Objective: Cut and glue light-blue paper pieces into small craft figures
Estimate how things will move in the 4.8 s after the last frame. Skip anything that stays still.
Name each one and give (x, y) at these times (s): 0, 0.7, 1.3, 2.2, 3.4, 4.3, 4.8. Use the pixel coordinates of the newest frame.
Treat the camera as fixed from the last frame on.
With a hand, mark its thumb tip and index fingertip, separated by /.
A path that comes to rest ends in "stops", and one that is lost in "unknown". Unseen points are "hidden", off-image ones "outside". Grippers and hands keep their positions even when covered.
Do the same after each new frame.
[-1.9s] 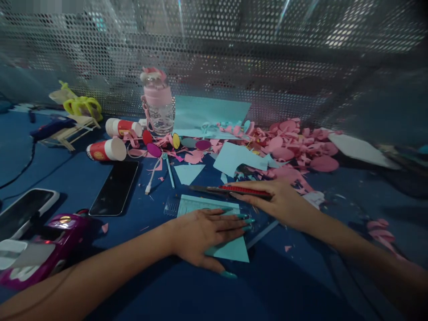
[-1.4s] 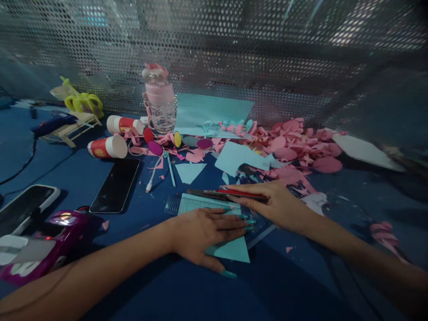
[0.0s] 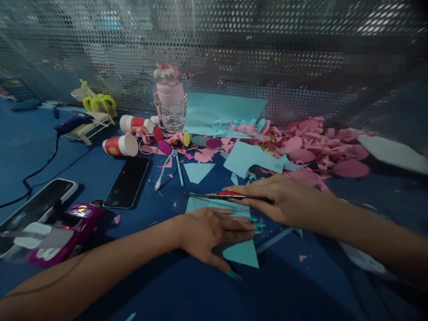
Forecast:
red utility knife: (231, 194) (267, 207) (313, 220) (275, 205) (298, 247) stops
light-blue paper stem strip: hidden hidden hidden hidden hidden (221, 223) (251, 200)
right hand: (244, 198)/(226, 192) (273, 210)/(250, 200) (326, 224)/(297, 214) (264, 198)/(271, 185) (237, 203)/(248, 176) (232, 205)/(237, 182) (251, 202)/(235, 193)

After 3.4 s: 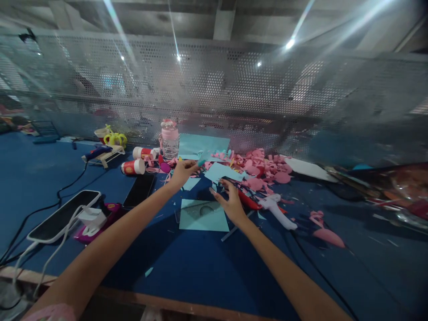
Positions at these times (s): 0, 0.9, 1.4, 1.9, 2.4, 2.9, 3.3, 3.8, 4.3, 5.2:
white hot glue gun: (276, 209) (276, 209) (276, 209) (276, 209) (276, 209) (276, 209) (276, 209) (284, 203) (263, 191) (237, 196)
light-blue paper stem strip: hidden (206, 207) (221, 189) (211, 196) (204, 189) (225, 189) (223, 188) (212, 192) (212, 195) (211, 191)
left hand: (203, 166)/(200, 170) (185, 183)/(184, 182) (220, 199)/(214, 193) (208, 205)/(208, 193) (198, 198)/(200, 191) (193, 190)/(194, 183) (223, 202)/(219, 188) (213, 206)/(209, 200) stops
right hand: (214, 192)/(220, 180) (211, 193)/(214, 182) (219, 187)/(213, 187) (239, 187)/(250, 186) (227, 190)/(232, 187) (222, 184)/(218, 190) (221, 186)/(215, 183) (256, 205)/(271, 193) (263, 200)/(272, 191) (232, 202)/(233, 206)

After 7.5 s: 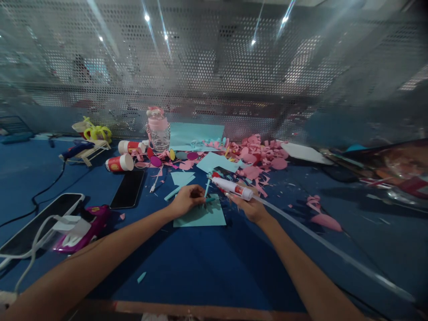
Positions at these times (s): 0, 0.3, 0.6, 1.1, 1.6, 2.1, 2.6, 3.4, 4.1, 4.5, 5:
white hot glue gun: (232, 187) (233, 187) (244, 183) (215, 194) (221, 191) stops
light-blue paper stem strip: (207, 186) (208, 186) (198, 177) (205, 178) (234, 174) (226, 176) (219, 178) (218, 183) (214, 185) (209, 187) (208, 186)
small light-blue paper flower: hidden hidden hidden hidden hidden hidden (197, 162) (215, 173) (211, 176) (207, 177) (206, 176)
left hand: (209, 201)/(204, 196) (209, 200)/(204, 196) (204, 187)/(197, 186) (212, 192)/(204, 188) (199, 181)/(196, 174) (191, 181)/(190, 178) (199, 165)/(193, 171) (209, 179)/(203, 180) (208, 178)/(205, 179) (208, 178)/(204, 179) (204, 179)/(203, 170)
right hand: (229, 194)/(230, 196) (230, 196)/(229, 197) (241, 191)/(241, 186) (224, 192)/(220, 180) (225, 177)/(217, 182) (221, 181)/(213, 190) (216, 183)/(214, 193) (212, 188)/(212, 197) (210, 187)/(211, 197) (205, 191)/(207, 201) (205, 193)/(207, 201)

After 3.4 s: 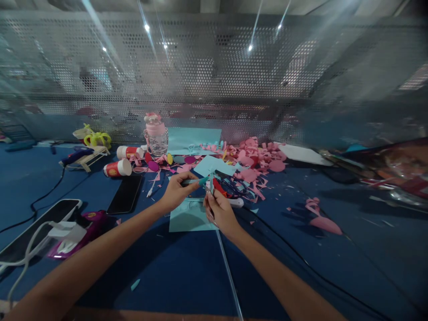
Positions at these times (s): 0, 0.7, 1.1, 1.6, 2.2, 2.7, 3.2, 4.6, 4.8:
light-blue paper stem strip: (212, 186) (209, 188) (204, 190) (203, 190) (202, 189) (199, 193) (197, 195) (206, 185) (210, 183)
small light-blue paper flower: (209, 177) (206, 180) (202, 180) (201, 179) (200, 178) (197, 179) (193, 179) (204, 173) (208, 172)
left hand: (203, 183)/(198, 184) (203, 181)/(200, 182) (203, 181)/(199, 183) (198, 183)/(198, 174) (197, 182)/(198, 174) (195, 192)/(204, 166) (193, 194)/(204, 172) (196, 188)/(200, 166) (198, 183)/(201, 169)
right hand: (206, 191)/(207, 200) (204, 190)/(206, 200) (200, 195)/(202, 204) (200, 196)/(202, 204) (200, 198)/(202, 206) (199, 200)/(200, 208) (196, 206)/(199, 214) (203, 194)/(202, 200) (206, 190)/(205, 196)

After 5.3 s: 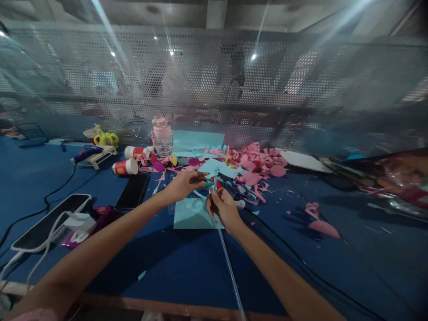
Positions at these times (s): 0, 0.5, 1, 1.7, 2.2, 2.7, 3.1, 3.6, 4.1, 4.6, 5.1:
white hot glue gun: (219, 194) (219, 194) (219, 194) (219, 194) (221, 192) (209, 195) stops
light-blue paper stem strip: (215, 184) (207, 180) (199, 180) (183, 190) (182, 189) (183, 192) stops
small light-blue paper flower: (215, 172) (208, 170) (197, 165) hidden hidden hidden hidden hidden hidden hidden hidden
left hand: (207, 186)/(210, 177) (211, 188)/(203, 181) (201, 178)/(193, 170) (186, 184)/(174, 162) (186, 184)/(164, 158) (190, 188)/(169, 160) (190, 188)/(169, 159) (191, 188)/(171, 161) stops
right hand: (211, 189)/(217, 195) (204, 191)/(209, 194) (208, 202)/(214, 188) (229, 199)/(230, 190) (218, 199)/(219, 199) (207, 202)/(214, 206) stops

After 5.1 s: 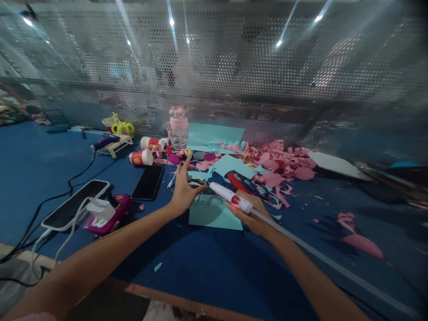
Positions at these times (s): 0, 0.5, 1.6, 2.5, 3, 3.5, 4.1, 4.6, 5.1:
white hot glue gun: (231, 197) (231, 195) (231, 195) (247, 190) (242, 201) stops
light-blue paper stem strip: (203, 188) (203, 188) (203, 189) (202, 189) (209, 187) (225, 178) (213, 183) stops
small light-blue paper flower: hidden hidden hidden hidden hidden (230, 161) (212, 163) stops
left hand: (208, 184)/(191, 157) (209, 185)/(192, 157) (208, 185)/(191, 157) (207, 181)/(190, 158) (212, 184)/(198, 158) (212, 188)/(206, 159) (210, 183)/(208, 169) (221, 188)/(214, 187) (216, 186)/(222, 180)
right hand: (229, 204)/(238, 208) (227, 202)/(236, 204) (229, 202)/(236, 204) (250, 199)/(253, 192) (219, 204)/(220, 193) (216, 195)/(218, 200) (210, 200)/(213, 205) stops

